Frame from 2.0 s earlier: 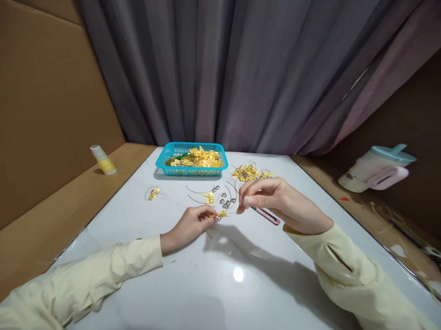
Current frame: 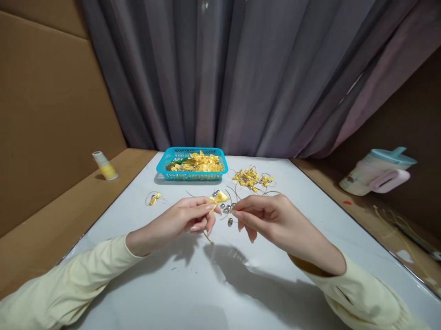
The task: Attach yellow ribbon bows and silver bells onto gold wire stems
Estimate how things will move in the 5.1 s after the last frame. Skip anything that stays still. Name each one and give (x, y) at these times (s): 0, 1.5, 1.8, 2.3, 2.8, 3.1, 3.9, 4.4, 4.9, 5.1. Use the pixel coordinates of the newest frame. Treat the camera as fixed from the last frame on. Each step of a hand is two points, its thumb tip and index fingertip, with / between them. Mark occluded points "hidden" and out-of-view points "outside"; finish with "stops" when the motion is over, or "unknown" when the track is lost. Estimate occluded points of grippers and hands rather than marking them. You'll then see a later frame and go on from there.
yellow ribbon bow on gold wire: (218, 198) (219, 200) (219, 201) (218, 203) (214, 204) (212, 207) (215, 207) (223, 213) (226, 228) (226, 229)
small silver bell: (230, 222) (226, 219) (224, 222) (223, 229) (221, 232) (220, 238) (211, 233) (212, 230) (218, 245) (214, 242)
left hand: (216, 204)/(214, 218) (215, 206)/(218, 219) (216, 207)/(217, 222) (216, 208)/(218, 222) (217, 209)/(213, 225) (214, 215)/(207, 230) (201, 231)/(210, 231) (201, 232)/(216, 233) (200, 240)/(212, 246) (203, 239)/(212, 246)
right hand: (235, 214)/(233, 223) (234, 217)/(229, 226) (233, 218)/(229, 227) (231, 214)/(227, 228) (229, 216)/(224, 231) (231, 221)/(223, 234) (223, 218)/(214, 223) (221, 214)/(230, 209) (215, 218)/(223, 205) (215, 220)/(222, 203)

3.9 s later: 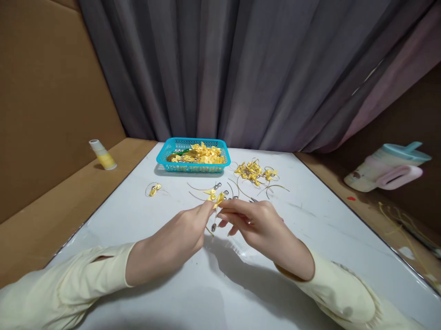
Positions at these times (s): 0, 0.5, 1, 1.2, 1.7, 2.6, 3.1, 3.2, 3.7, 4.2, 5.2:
yellow ribbon bow on gold wire: (218, 201) (226, 207) (229, 223) (229, 224) (232, 225) (225, 224) (225, 228) (225, 229) (230, 236) (230, 236) (231, 226)
small silver bell: (214, 227) (214, 225) (221, 240) (216, 237) hidden hidden (216, 241) (216, 244) (221, 249) (220, 249) (233, 236)
left hand: (202, 224)/(213, 225) (202, 226)/(218, 227) (202, 234)/(214, 240) (204, 233)/(214, 240) (203, 233)/(216, 242) (216, 230)/(217, 234) (214, 237)/(216, 243) (213, 237)/(214, 244) (209, 241)/(219, 246) (208, 237)/(218, 247) (222, 235)/(223, 251)
right hand: (226, 213)/(217, 217) (225, 208)/(234, 203) (218, 213)/(227, 199) (219, 215)/(225, 197) (217, 214)/(224, 195) (211, 218)/(221, 232) (210, 219)/(227, 232) (209, 221)/(227, 233) (212, 228)/(235, 239) (211, 223)/(231, 240) (252, 179)/(245, 197)

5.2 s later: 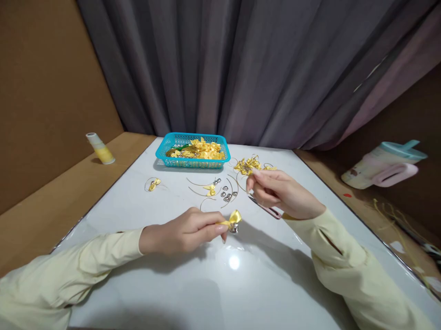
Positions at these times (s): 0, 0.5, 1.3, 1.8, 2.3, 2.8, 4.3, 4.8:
yellow ribbon bow on gold wire: (232, 219) (225, 212) (223, 210) (230, 218) (235, 229) (230, 211) (225, 214) (224, 219)
small silver bell: (234, 228) (223, 225) (228, 217) (232, 230) (235, 238) (229, 216) (223, 218) (222, 224)
left hand: (224, 227)/(223, 243) (220, 222)/(214, 234) (221, 220)/(215, 230) (223, 223)/(218, 241) (224, 227)/(223, 242) (224, 213)/(227, 213) (225, 213)/(231, 216) (225, 217)/(226, 206)
right hand: (253, 172)/(247, 191) (225, 216)/(229, 228) (234, 198)/(232, 218) (242, 186)/(234, 177) (237, 187)/(233, 184) (234, 212)/(235, 222) (253, 177)/(247, 176) (220, 186)/(216, 185)

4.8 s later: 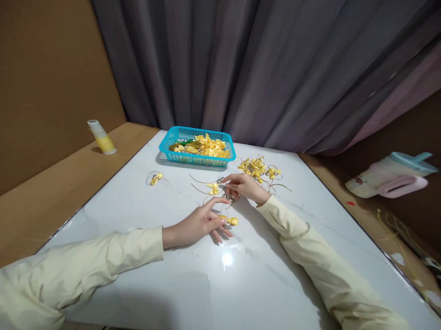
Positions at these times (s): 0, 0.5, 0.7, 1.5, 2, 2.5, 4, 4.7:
yellow ribbon bow on gold wire: (229, 221) (230, 225) (229, 230) (222, 223) stops
yellow ribbon bow with gold wire loop: hidden hidden hidden hidden (216, 181) (218, 183) (224, 224) (219, 221)
left hand: (231, 218)/(231, 206) (232, 223)/(234, 226) (234, 225)/(233, 228) (220, 208)/(223, 211) (203, 194)/(211, 198) (215, 179)/(216, 187) (218, 230)/(213, 240) (221, 217)/(219, 237)
right hand: (225, 185)/(220, 184) (221, 189)/(214, 188) (211, 199)/(200, 202) (209, 188)/(207, 189) (216, 183)/(209, 184) (230, 197)/(221, 188) (233, 231)/(226, 232) (228, 225)/(226, 232)

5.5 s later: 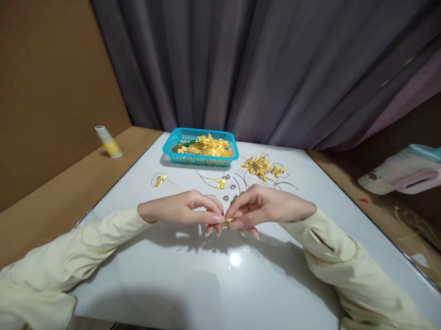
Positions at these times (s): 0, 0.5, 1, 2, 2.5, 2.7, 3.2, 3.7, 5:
yellow ribbon bow on gold wire: (226, 223) (226, 223) (226, 223) (226, 223) (232, 226) (244, 226) (245, 223) (245, 228) (246, 230)
yellow ribbon bow with gold wire loop: (228, 221) (226, 220) (228, 220) (238, 200) (259, 251) (250, 242) hidden hidden hidden
left hand: (224, 221)/(224, 239) (223, 214)/(224, 233) (224, 218)/(220, 233) (223, 197)/(223, 196) (234, 221)/(219, 227) (248, 219)/(234, 227) (248, 226)/(241, 237) (247, 223)/(237, 238) (248, 235)/(238, 246)
right hand: (235, 229)/(226, 229) (231, 222)/(227, 227) (231, 222)/(225, 226) (248, 205)/(241, 214) (265, 247)/(263, 259) (255, 237)/(253, 246) (252, 229)/(246, 232) (250, 228)/(246, 234) (257, 235)/(251, 241)

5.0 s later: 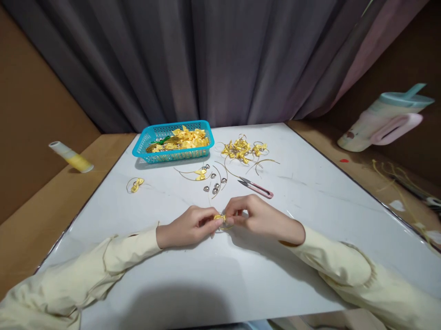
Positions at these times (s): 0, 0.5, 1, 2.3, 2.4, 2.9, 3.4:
left hand: (222, 222)/(216, 234) (221, 221)/(218, 234) (221, 221)/(218, 235) (221, 218)/(219, 231) (220, 218)/(220, 230) (220, 217)/(220, 231) (218, 214)/(211, 227)
right hand: (232, 219)/(226, 227) (230, 222)/(229, 228) (230, 222)/(228, 228) (229, 226)/(229, 231) (227, 225)/(226, 228) (223, 218)/(224, 226) (228, 215)/(229, 221)

